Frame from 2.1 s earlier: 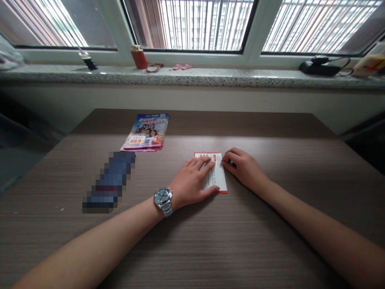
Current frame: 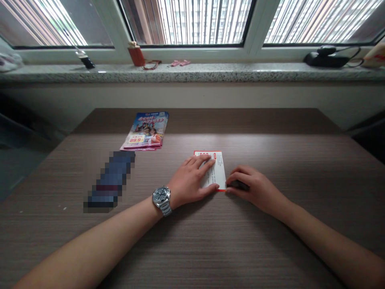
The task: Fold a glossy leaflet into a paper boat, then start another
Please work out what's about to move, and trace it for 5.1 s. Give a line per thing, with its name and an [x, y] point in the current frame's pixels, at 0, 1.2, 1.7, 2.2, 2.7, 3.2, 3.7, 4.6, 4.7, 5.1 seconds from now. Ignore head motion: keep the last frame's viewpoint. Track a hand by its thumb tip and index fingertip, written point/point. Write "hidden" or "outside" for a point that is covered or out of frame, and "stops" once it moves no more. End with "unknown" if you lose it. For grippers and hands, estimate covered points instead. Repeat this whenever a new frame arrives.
right hand: [227, 189]/[228, 186] [229, 181]/[227, 180] [225, 166]/[224, 168] [223, 156]/[224, 158] [223, 153]/[224, 155] [223, 152]/[224, 154] [224, 151]/[224, 153] [222, 156]/[222, 156] [221, 160]/[222, 159] [224, 178]/[226, 177]

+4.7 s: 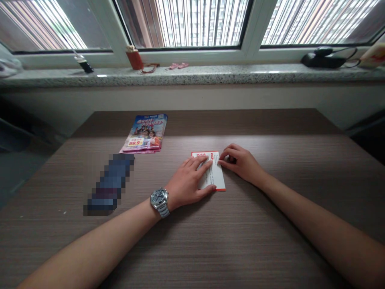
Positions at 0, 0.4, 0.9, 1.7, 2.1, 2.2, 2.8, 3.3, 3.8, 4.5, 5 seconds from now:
left hand: [215, 188]/[215, 163] [215, 188]/[214, 163] [214, 188]/[214, 163] [215, 188]/[215, 163] [215, 191]/[218, 169] [216, 192]/[218, 171] [214, 184]/[215, 179] [216, 190]/[217, 178] [208, 175]/[210, 164] [207, 171]/[205, 156] [207, 172]/[206, 161]
right hand: [220, 162]/[221, 161] [223, 180]/[225, 179] [225, 189]/[224, 186] [226, 191]/[222, 182] [227, 189]/[224, 183] [228, 189]/[224, 182] [228, 187]/[224, 181] [231, 180]/[227, 180] [234, 175]/[230, 175] [228, 170]/[224, 161] [226, 171]/[223, 161]

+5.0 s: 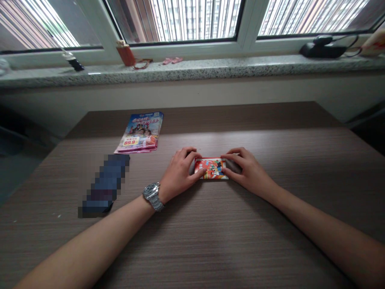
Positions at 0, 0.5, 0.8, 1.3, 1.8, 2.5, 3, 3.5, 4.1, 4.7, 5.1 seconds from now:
red and white folded leaflet: [211, 169] [212, 170] [212, 170] [212, 172] [212, 173] [213, 174] [212, 174] [212, 174] [213, 176] [211, 187] [211, 187]
left hand: [204, 170]/[203, 159] [205, 171]/[204, 162] [204, 171]/[204, 160] [205, 169]/[209, 164] [207, 169]/[208, 164] [207, 171]/[209, 166] [208, 170]/[209, 165] [206, 171]/[209, 166] [206, 172]/[209, 168] [214, 178]/[213, 180] [214, 176]/[212, 179]
right hand: [224, 168]/[220, 158] [225, 170]/[223, 161] [226, 171]/[226, 164] [225, 172]/[225, 163] [226, 166]/[224, 162] [226, 166]/[224, 164] [226, 166]/[225, 163] [226, 166]/[224, 163] [225, 166]/[225, 167] [222, 176]/[220, 176] [221, 174]/[219, 172]

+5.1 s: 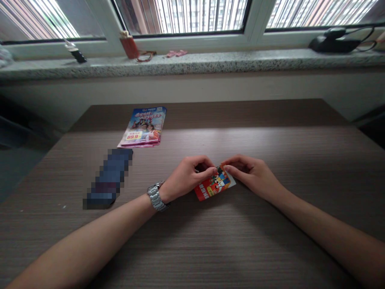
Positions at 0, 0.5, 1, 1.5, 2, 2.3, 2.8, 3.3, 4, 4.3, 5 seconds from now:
red and white folded leaflet: [214, 182] [211, 173] [212, 175] [212, 177] [211, 186] [211, 188] [211, 188] [211, 180] [214, 180] [214, 179] [216, 176]
left hand: [218, 171]/[215, 174] [215, 162]/[212, 165] [215, 162]/[212, 166] [215, 164]/[210, 168] [216, 165]/[215, 168] [216, 166]/[213, 169] [217, 170]/[217, 174] [215, 163]/[212, 168] [215, 162]/[213, 168] [214, 160]/[211, 167] [212, 159]/[210, 165]
right hand: [225, 169]/[222, 167] [225, 169]/[222, 170] [224, 168]/[224, 172] [225, 171]/[224, 173] [224, 176]/[223, 180] [223, 177]/[222, 181] [224, 177]/[223, 181] [225, 172]/[223, 180] [224, 173]/[226, 180] [224, 172]/[225, 179] [223, 175]/[220, 179]

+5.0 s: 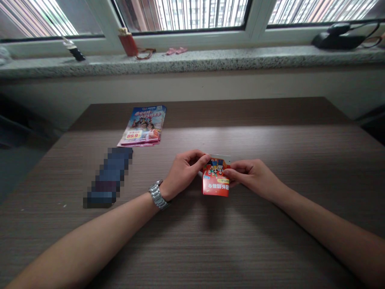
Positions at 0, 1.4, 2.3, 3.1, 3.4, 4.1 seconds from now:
red and white folded leaflet: [216, 175] [214, 169] [215, 165] [223, 173] [223, 173] [212, 166]
left hand: [212, 159]/[210, 165] [210, 155]/[209, 151] [207, 153]/[204, 151] [216, 180]/[226, 167] [216, 180]/[224, 167] [214, 180]/[219, 161]
right hand: [223, 174]/[220, 178] [221, 174]/[219, 177] [224, 170]/[222, 172] [233, 164]/[226, 165] [232, 163]/[227, 162] [228, 176]/[221, 172]

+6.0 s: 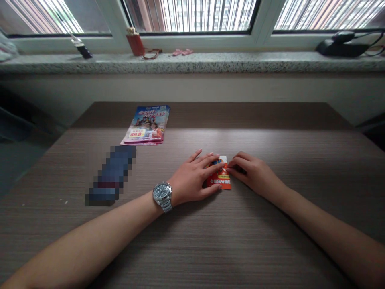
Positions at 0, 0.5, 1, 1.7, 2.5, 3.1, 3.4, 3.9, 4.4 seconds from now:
red and white folded leaflet: [218, 173] [218, 173] [218, 173] [217, 173] [218, 169] [218, 161] [222, 162] [221, 159] [220, 162]
left hand: [222, 188]/[227, 165] [222, 188]/[226, 165] [222, 188]/[226, 165] [222, 188]/[227, 165] [218, 179]/[222, 160] [215, 174]/[215, 155] [215, 175]/[221, 163] [218, 178]/[221, 161] [217, 179]/[224, 167]
right hand: [230, 169]/[231, 172] [227, 156]/[228, 159] [228, 156]/[229, 159] [232, 180]/[234, 182] [232, 173]/[228, 172] [231, 176]/[222, 169] [236, 174]/[226, 169] [233, 176]/[223, 164] [232, 179]/[221, 168]

